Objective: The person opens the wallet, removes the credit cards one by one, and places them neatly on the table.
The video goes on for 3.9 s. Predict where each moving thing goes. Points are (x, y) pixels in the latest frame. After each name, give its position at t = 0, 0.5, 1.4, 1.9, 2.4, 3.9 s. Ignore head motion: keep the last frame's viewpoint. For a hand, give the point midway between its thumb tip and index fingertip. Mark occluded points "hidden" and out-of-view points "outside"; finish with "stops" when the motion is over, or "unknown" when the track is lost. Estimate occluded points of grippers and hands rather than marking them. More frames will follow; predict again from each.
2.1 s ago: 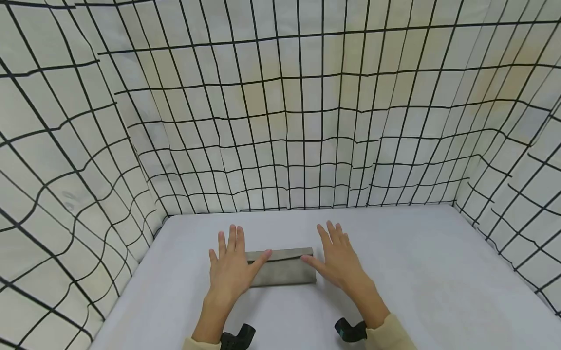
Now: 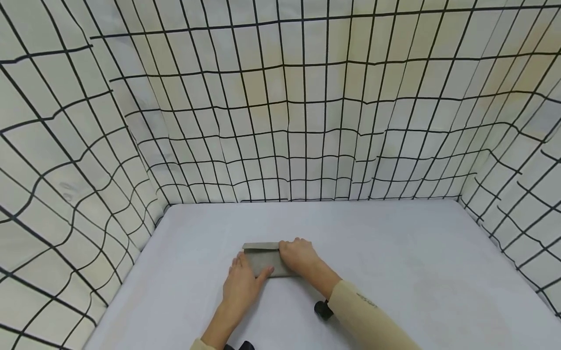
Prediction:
right hand: (278, 250) (277, 249) (276, 239) (282, 232) (289, 236) (298, 237)

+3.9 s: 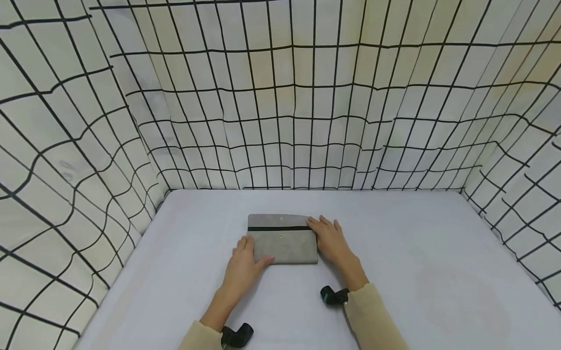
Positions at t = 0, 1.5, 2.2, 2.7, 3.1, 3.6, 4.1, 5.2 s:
gray trifold wallet: (282, 240) (281, 241) (283, 247) (283, 254) (283, 257) (282, 257) (280, 257) hidden
left hand: (251, 246) (232, 241) (234, 276) (234, 289) (234, 294) (237, 281) (240, 269) unknown
right hand: (301, 226) (302, 226) (299, 225) (298, 225) (298, 225) (297, 225) (297, 225) (300, 249)

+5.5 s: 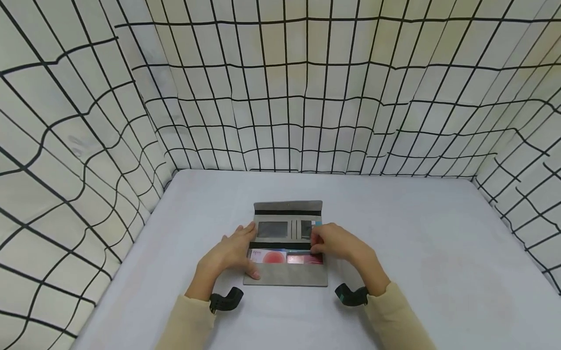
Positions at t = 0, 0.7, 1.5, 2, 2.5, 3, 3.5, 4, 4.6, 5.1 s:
red VIP card: (304, 260) (303, 259) (304, 259) (305, 258) (306, 255) (306, 253) (315, 234) (338, 215) (337, 198) (337, 195)
right hand: (302, 249) (300, 258) (301, 258) (301, 252) (301, 246) (306, 247) (314, 227) (337, 215) (338, 197) (339, 195)

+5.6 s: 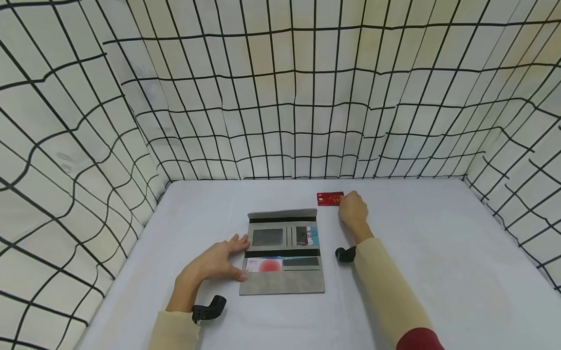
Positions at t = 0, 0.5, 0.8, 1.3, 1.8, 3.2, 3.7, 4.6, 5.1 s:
right hand: (333, 200) (336, 198) (334, 200) (325, 211) (326, 212) (303, 253) stops

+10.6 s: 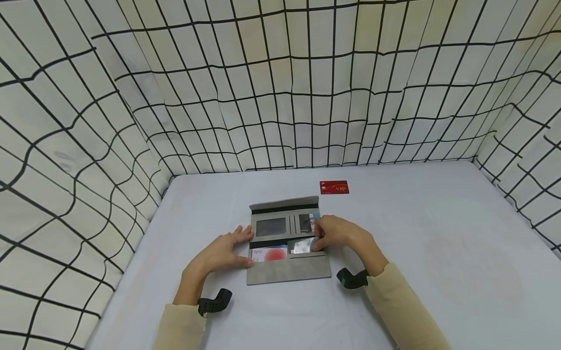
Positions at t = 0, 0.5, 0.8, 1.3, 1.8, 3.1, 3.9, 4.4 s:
black credit card: (305, 246) (305, 245) (304, 245) (305, 244) (307, 230) (317, 213) (342, 205) (339, 205)
right hand: (305, 244) (304, 242) (304, 241) (303, 238) (305, 224) (316, 207) (340, 199) (337, 203)

